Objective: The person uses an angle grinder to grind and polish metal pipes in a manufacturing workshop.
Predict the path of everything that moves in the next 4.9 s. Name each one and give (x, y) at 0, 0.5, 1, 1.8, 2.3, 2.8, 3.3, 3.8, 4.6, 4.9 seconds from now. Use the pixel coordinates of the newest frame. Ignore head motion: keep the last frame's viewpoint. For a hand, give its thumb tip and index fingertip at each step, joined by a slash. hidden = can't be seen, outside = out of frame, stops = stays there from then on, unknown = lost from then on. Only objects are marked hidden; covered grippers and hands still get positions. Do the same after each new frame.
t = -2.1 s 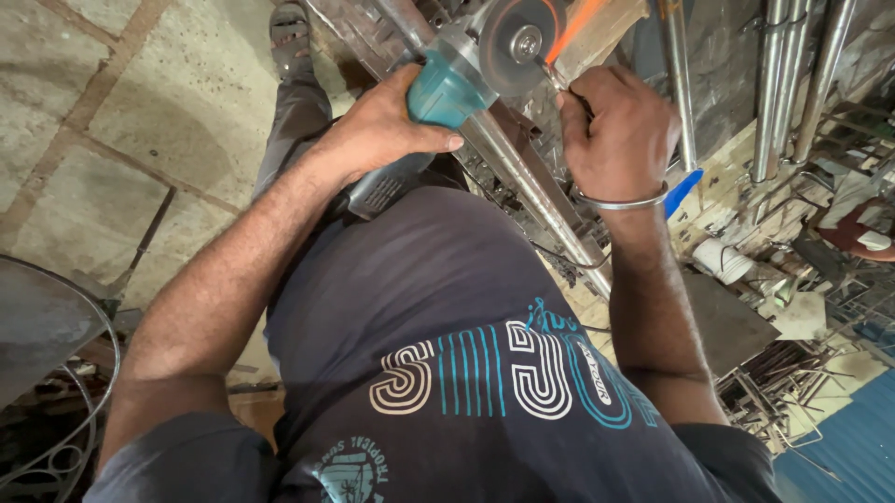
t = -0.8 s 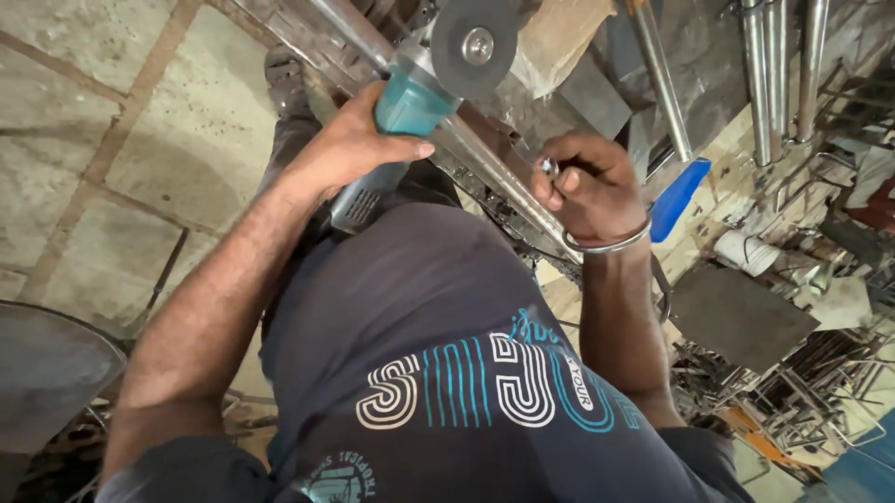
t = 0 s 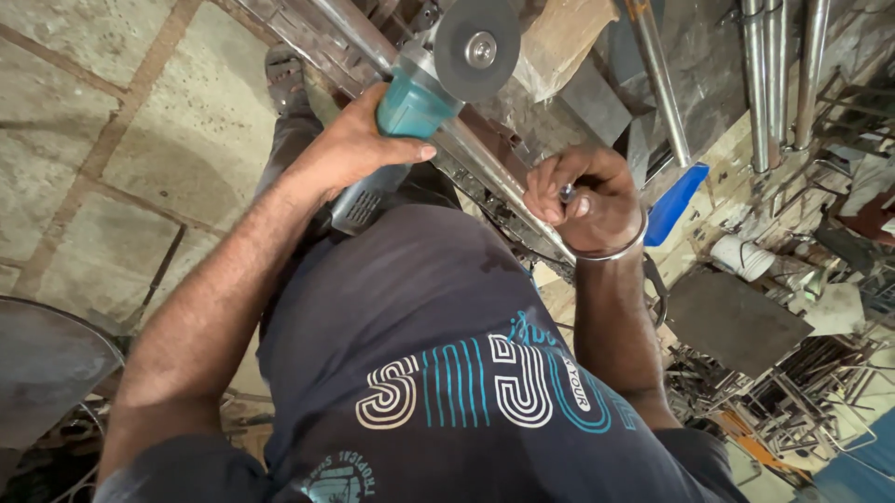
steel drill bit: (568, 193) (573, 187) (572, 166) (538, 102) (532, 96) (530, 95) (521, 96) stops
right hand: (583, 206)/(557, 193) (588, 197)/(556, 192) (595, 180)/(562, 163) (536, 107)/(541, 98) (530, 96)/(537, 107) (529, 97)/(537, 102) (523, 100)/(533, 104) stops

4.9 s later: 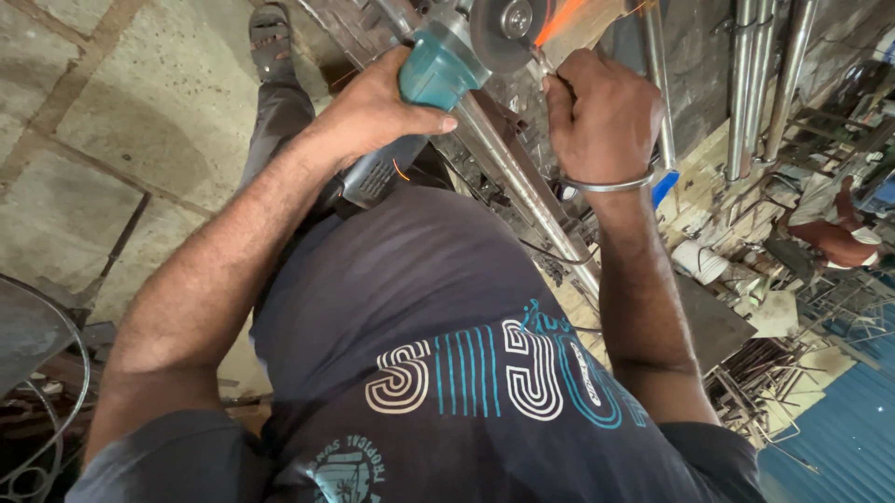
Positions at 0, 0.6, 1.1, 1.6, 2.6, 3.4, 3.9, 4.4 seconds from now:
steel drill bit: (547, 68) (579, 161) (506, 200) (505, 206) (564, 126) (564, 69) (555, 63) (552, 64)
right hand: (550, 77)/(562, 80) (595, 172)/(562, 159) (518, 204)/(501, 182) (517, 213)/(497, 182) (579, 140)/(568, 127) (565, 74)/(574, 67) (560, 70)/(563, 68) (552, 68)/(561, 75)

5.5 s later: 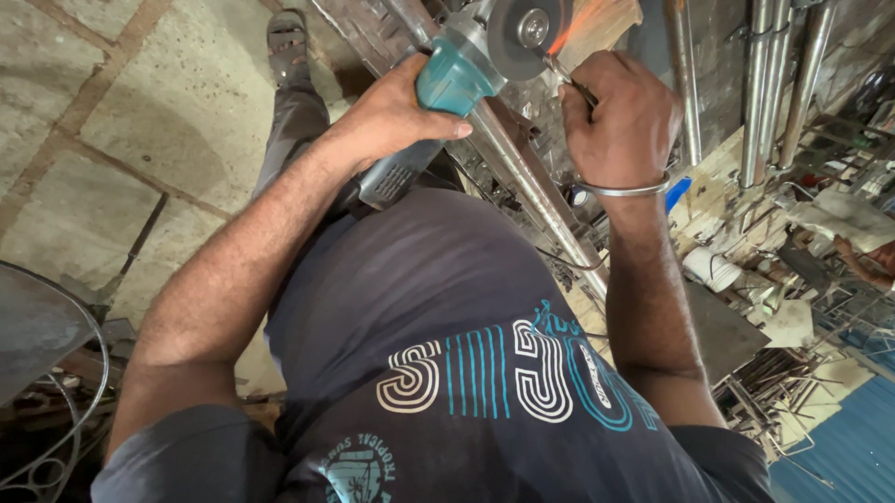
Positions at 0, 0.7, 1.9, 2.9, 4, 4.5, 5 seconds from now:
steel drill bit: (569, 81) (543, 176) (498, 193) (573, 94) (568, 67) stops
left hand: (466, 132)/(447, 73) (463, 128)/(456, 68) (472, 122)/(448, 55) (461, 125)/(443, 62) (460, 122)/(437, 55) stops
right hand: (573, 90)/(580, 91) (561, 184)/(530, 172) (508, 200)/(506, 174) (588, 113)/(585, 104) (572, 77)/(576, 68) stops

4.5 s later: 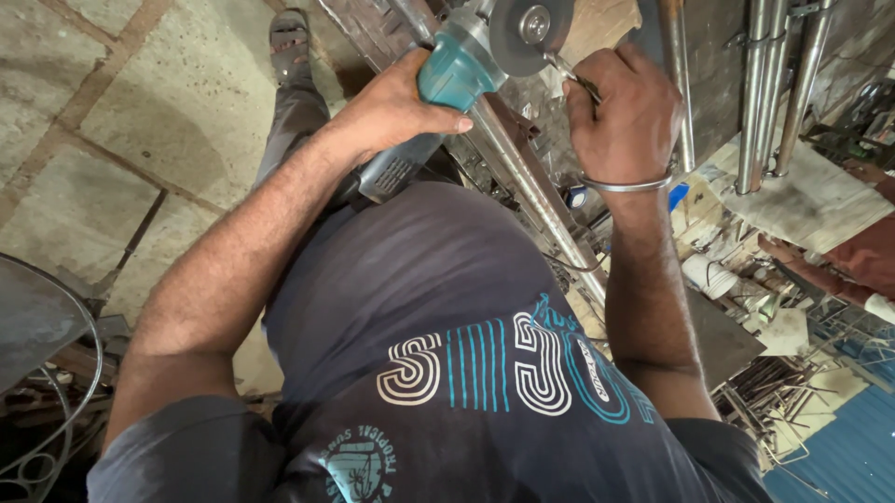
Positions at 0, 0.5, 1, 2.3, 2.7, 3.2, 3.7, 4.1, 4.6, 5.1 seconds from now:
teal angle grinder: (457, 75) (457, 74) (467, 60) (449, 80) (451, 59) (457, 50) (462, 55) (440, 68) (455, 62) (467, 60)
steel drill bit: (572, 75) (570, 73) (582, 59) (585, 62) (605, 57) (547, 95) (545, 79) (549, 118) (522, 119) (547, 119)
left hand: (467, 128)/(445, 63) (467, 127)/(447, 63) (477, 115)/(459, 52) (458, 128)/(451, 75) (457, 110)/(452, 56) (467, 94)/(457, 39) (474, 102)/(482, 48) (448, 114)/(450, 60) (462, 109)/(459, 56) (474, 107)/(471, 56)
right hand: (576, 88)/(582, 80) (573, 86)/(583, 77) (585, 72)/(599, 66) (583, 92)/(580, 73) (603, 85)/(605, 62) (546, 109)/(545, 94) (551, 121)/(523, 84) (545, 142)/(534, 114) (528, 147)/(516, 109) (552, 150)/(548, 109)

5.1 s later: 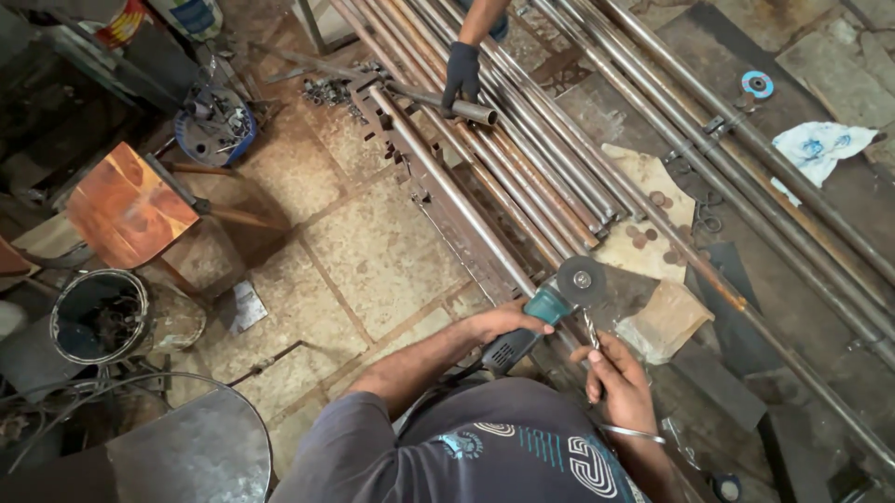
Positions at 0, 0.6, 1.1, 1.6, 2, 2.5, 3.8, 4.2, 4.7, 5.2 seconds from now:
steel drill bit: (593, 337) (616, 330) (639, 353) (635, 358) (632, 357) (626, 347) (630, 312) stops
right hand: (597, 356)/(594, 332) (623, 341)/(608, 327) (641, 360)/(623, 351) (641, 365)/(634, 350) (635, 366)/(634, 352) (639, 353)/(620, 350) (628, 315)/(633, 313) stops

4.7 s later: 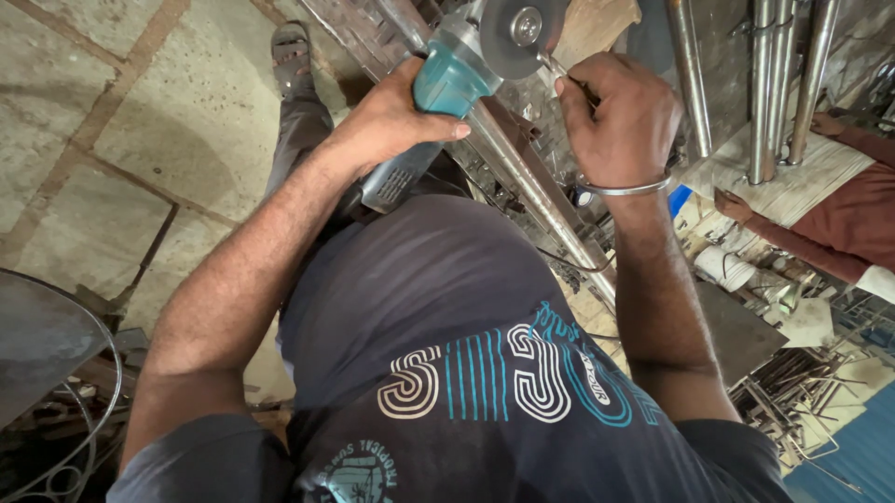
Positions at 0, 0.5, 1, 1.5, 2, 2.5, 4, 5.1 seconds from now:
steel drill bit: (565, 78) (567, 79) (563, 77) (578, 120) (589, 146) (585, 138) (567, 80) (560, 76)
left hand: (463, 132)/(445, 78) (463, 133)/(447, 78) (463, 131)/(445, 77) (456, 130)/(444, 79) (455, 129)/(433, 70) (456, 132)/(432, 74) (458, 132)/(436, 71) (455, 127)/(430, 63)
right hand: (567, 80)/(575, 82) (567, 78)/(576, 80) (563, 82)/(573, 77) (603, 136)/(586, 125) (615, 155)/(589, 143) (624, 154)/(597, 128) (568, 85)/(573, 81) (562, 83)/(566, 76)

